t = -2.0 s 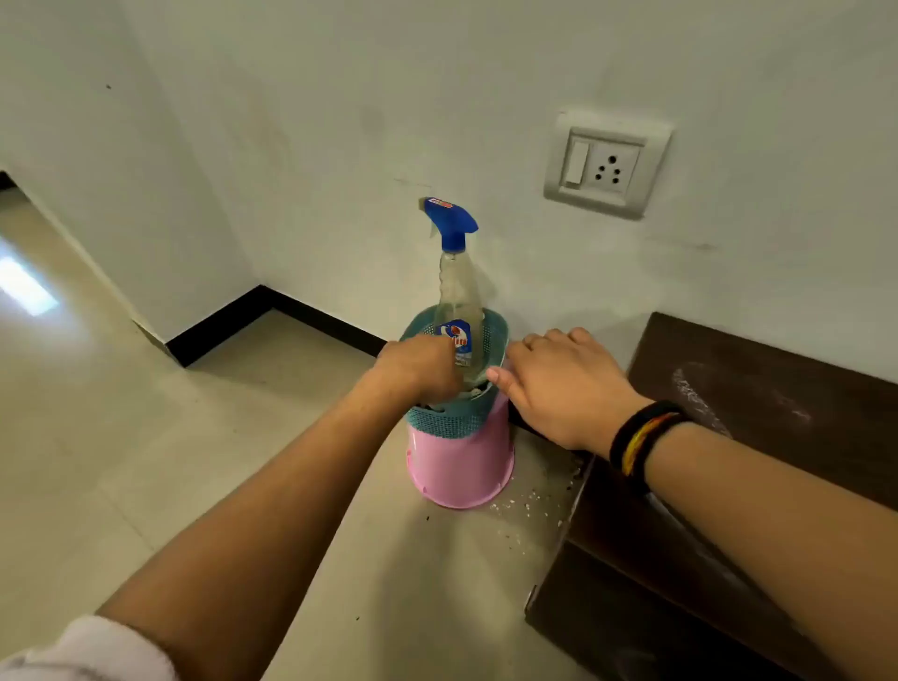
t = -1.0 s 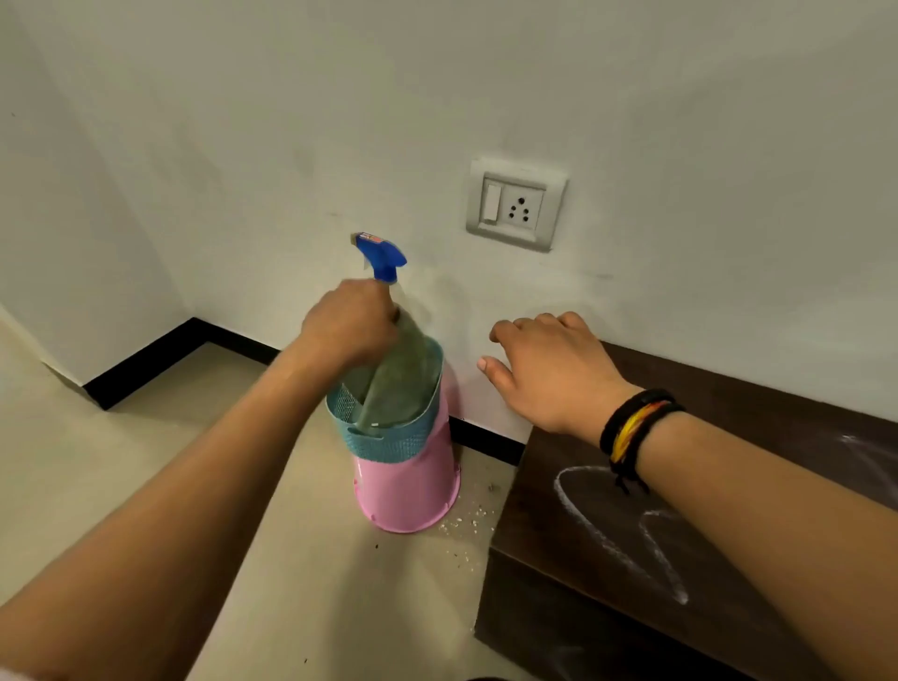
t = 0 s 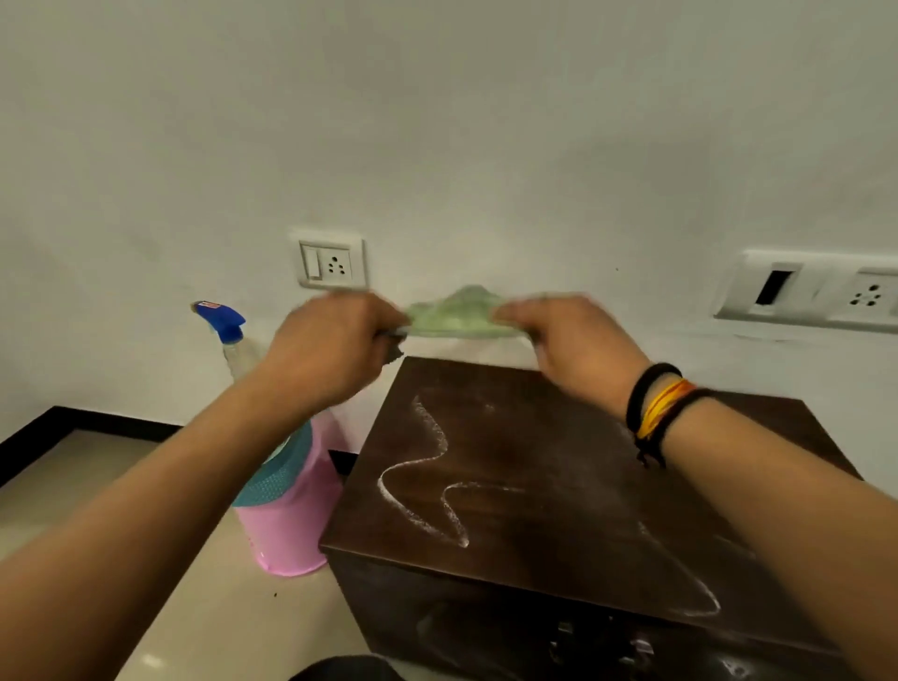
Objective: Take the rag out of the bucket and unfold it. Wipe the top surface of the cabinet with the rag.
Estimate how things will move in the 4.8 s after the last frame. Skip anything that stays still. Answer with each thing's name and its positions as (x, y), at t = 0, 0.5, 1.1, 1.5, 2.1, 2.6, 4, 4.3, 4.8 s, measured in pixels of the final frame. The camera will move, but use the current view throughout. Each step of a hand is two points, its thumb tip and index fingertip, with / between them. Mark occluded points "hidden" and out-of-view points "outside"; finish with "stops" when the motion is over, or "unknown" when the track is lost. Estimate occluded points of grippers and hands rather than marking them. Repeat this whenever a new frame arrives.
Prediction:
light green rag: (456, 316) (468, 432) (428, 465) (436, 419) (456, 433) (442, 438) (493, 524) (490, 504) (546, 478)
left hand: (398, 332)/(410, 331) (475, 458)/(495, 424) (485, 461)/(485, 416) (494, 412)/(489, 378) (517, 433)/(516, 396) (489, 428)/(481, 394) (558, 532)/(551, 474) (555, 504)/(547, 455) (613, 479)/(603, 437)
right hand: (544, 329)/(494, 307) (548, 426)/(540, 402) (521, 435)/(518, 393) (520, 432)/(520, 393) (526, 428)/(523, 391) (543, 446)/(545, 406) (606, 514)/(598, 463) (618, 513)/(611, 462) (658, 516)/(649, 465)

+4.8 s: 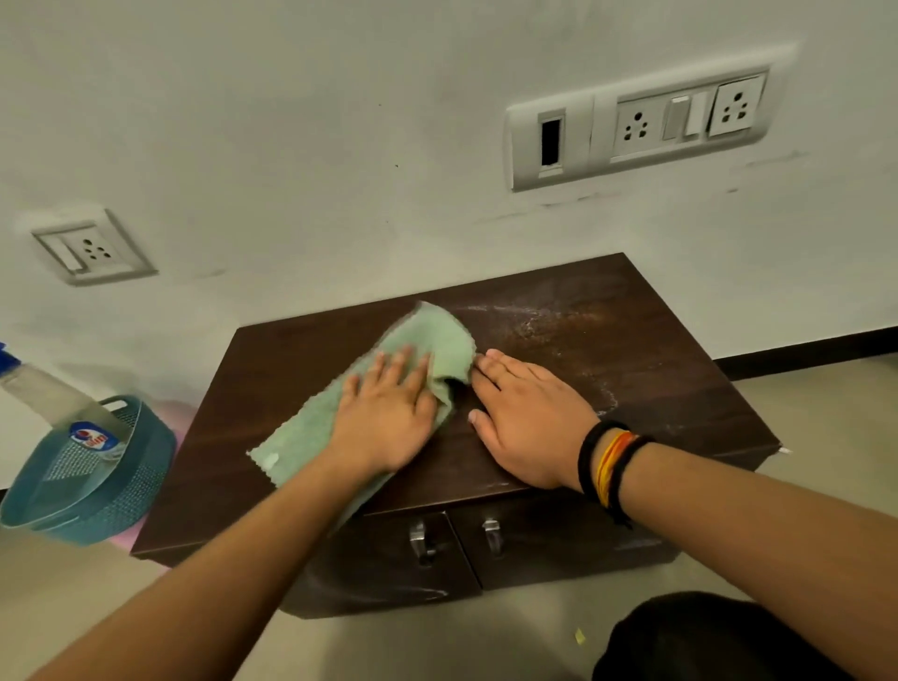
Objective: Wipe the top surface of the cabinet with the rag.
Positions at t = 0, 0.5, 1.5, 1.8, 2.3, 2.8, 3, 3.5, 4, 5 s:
light green rag: (372, 404) (433, 425) (393, 358) (423, 349) (511, 371) (500, 326) (560, 341) (551, 298) (526, 311) (567, 342)
left hand: (434, 383)/(427, 345) (500, 412)/(494, 364) (442, 337)/(428, 307) (476, 323)/(462, 295) (583, 356)/(575, 315) (551, 303)/(546, 276) (637, 333)/(635, 297) (601, 286)/(602, 261) (574, 299)/(573, 271) (632, 338)/(632, 302)
right hand: (470, 404)/(467, 357) (539, 380)/(530, 338) (543, 371)/(545, 326) (551, 369)/(561, 320) (602, 354)/(610, 311) (645, 359)/(650, 315) (649, 361)/(654, 314) (653, 363)/(660, 314) (646, 362)/(654, 312) (671, 355)/(672, 305)

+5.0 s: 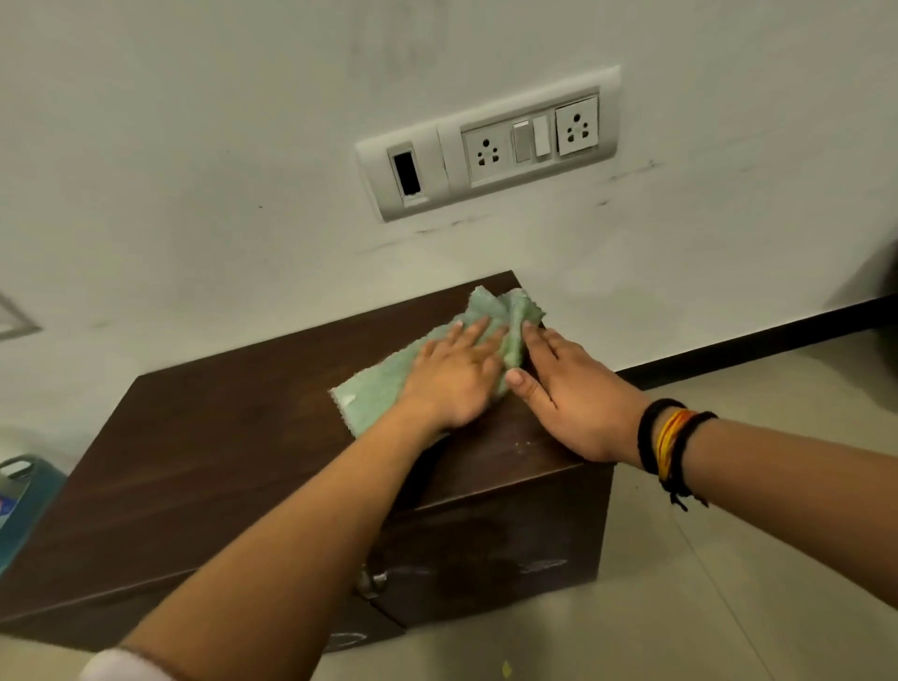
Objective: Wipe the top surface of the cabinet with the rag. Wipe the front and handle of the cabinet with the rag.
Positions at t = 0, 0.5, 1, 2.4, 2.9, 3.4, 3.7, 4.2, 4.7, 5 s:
light green rag: (438, 365) (432, 424) (481, 445) (94, 572) (34, 578) (5, 606) (32, 605) (40, 620) (140, 661) (161, 656)
left hand: (497, 356)/(501, 320) (503, 410)/(502, 366) (584, 459)/(562, 404) (161, 578)/(172, 511) (36, 598)/(48, 538) (34, 614)/outside (88, 611)/(18, 627) (57, 615)/outside (124, 624)/(148, 607) (142, 622)/(178, 595)
right hand: (507, 372)/(528, 321) (536, 382)/(535, 346) (553, 410)/(542, 357) (155, 578)/(198, 470) (156, 579)/(184, 486) (160, 577)/(177, 496) (156, 586)/(121, 540) (153, 588)/(121, 541) (116, 603)/(72, 563) (113, 599)/(65, 565)

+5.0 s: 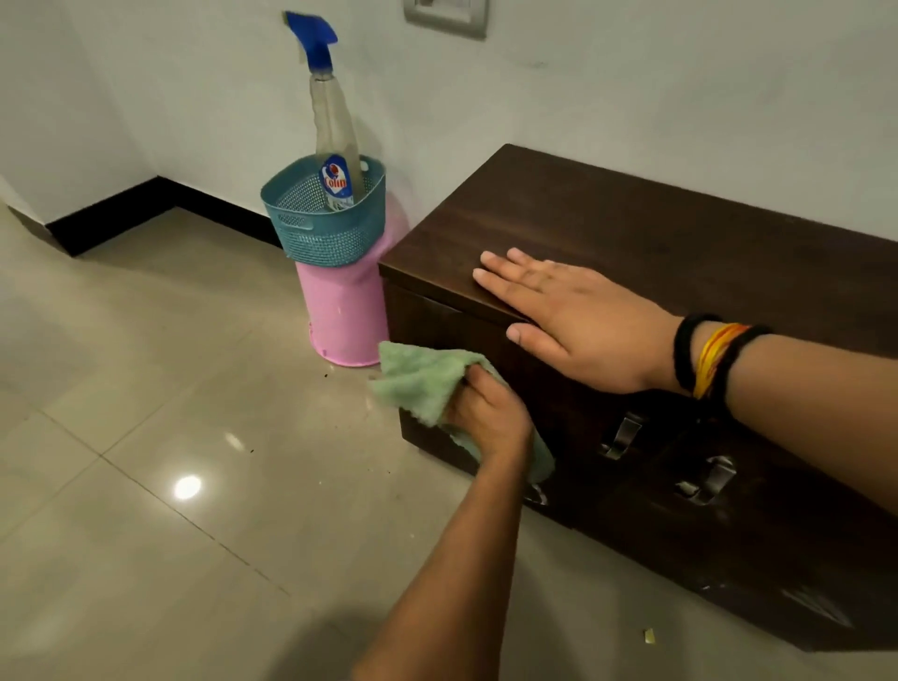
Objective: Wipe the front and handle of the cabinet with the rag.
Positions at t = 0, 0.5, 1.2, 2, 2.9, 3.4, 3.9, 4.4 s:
light green rag: (446, 393) (438, 385) (470, 421) (514, 443) (467, 388) (528, 500) (534, 496) (587, 509)
left hand: (468, 357)/(462, 355) (433, 375)/(399, 376) (432, 416)/(419, 411) (493, 448)/(472, 445) (515, 379)/(471, 369) (533, 474)/(522, 478) (547, 478)/(547, 461) (627, 493)/(593, 480)
right hand: (511, 322)/(481, 265) (509, 329)/(478, 266) (512, 330)/(481, 265) (512, 331)/(479, 266) (514, 330)/(482, 266) (552, 337)/(519, 279) (592, 352)/(552, 294) (701, 394)/(652, 332)

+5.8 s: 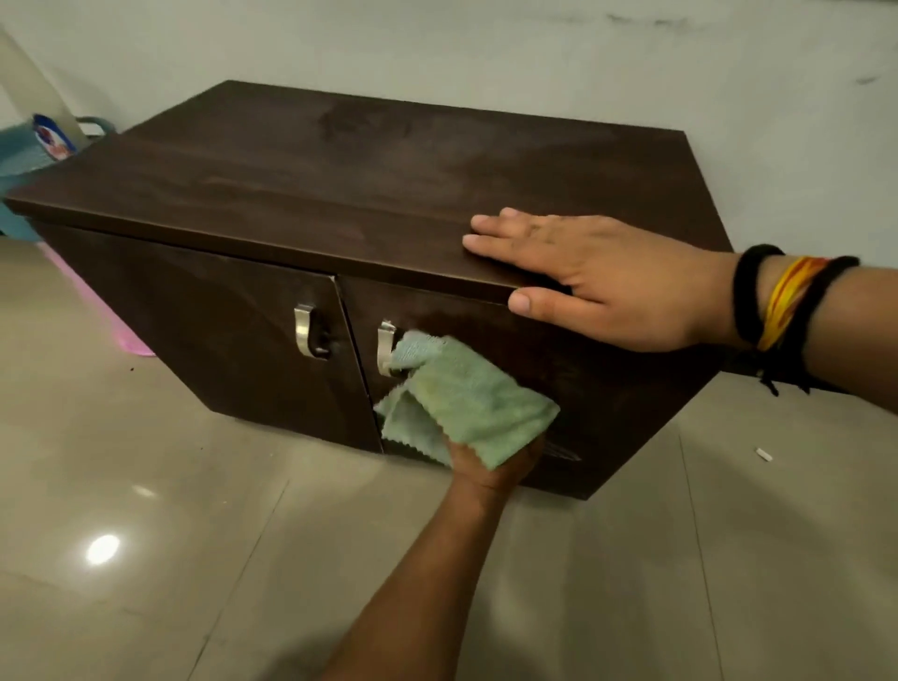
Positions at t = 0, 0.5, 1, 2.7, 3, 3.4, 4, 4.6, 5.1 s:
light green rag: hidden hidden (507, 428) (501, 463) (430, 408) (366, 399) (261, 384) (259, 345) (298, 355)
right hand: (514, 292)/(468, 230) (505, 298)/(466, 230) (510, 292)/(471, 234) (508, 297)/(464, 233) (508, 298)/(461, 236) (506, 299)/(461, 235) (504, 297)/(459, 232) (301, 304)/(242, 219) (300, 289)/(225, 197)

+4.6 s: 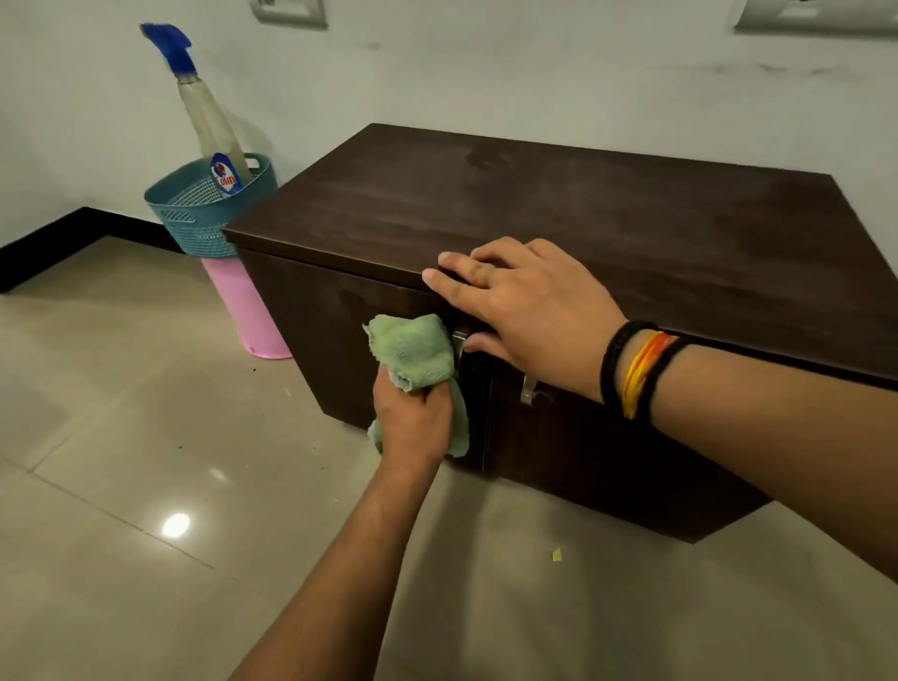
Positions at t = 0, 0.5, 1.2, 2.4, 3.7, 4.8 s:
light green rag: (417, 365) (447, 377) (457, 383) (452, 403) (515, 420) (511, 419)
left hand: (440, 360)/(425, 329) (444, 359)/(444, 345) (449, 353)/(452, 355) (456, 386)/(446, 380) (546, 418)/(517, 402) (513, 400)/(516, 392)
right hand: (468, 333)/(429, 258) (464, 319)/(417, 239) (463, 318)/(419, 239) (512, 303)/(484, 237) (533, 351)/(546, 249) (560, 358)/(535, 352)

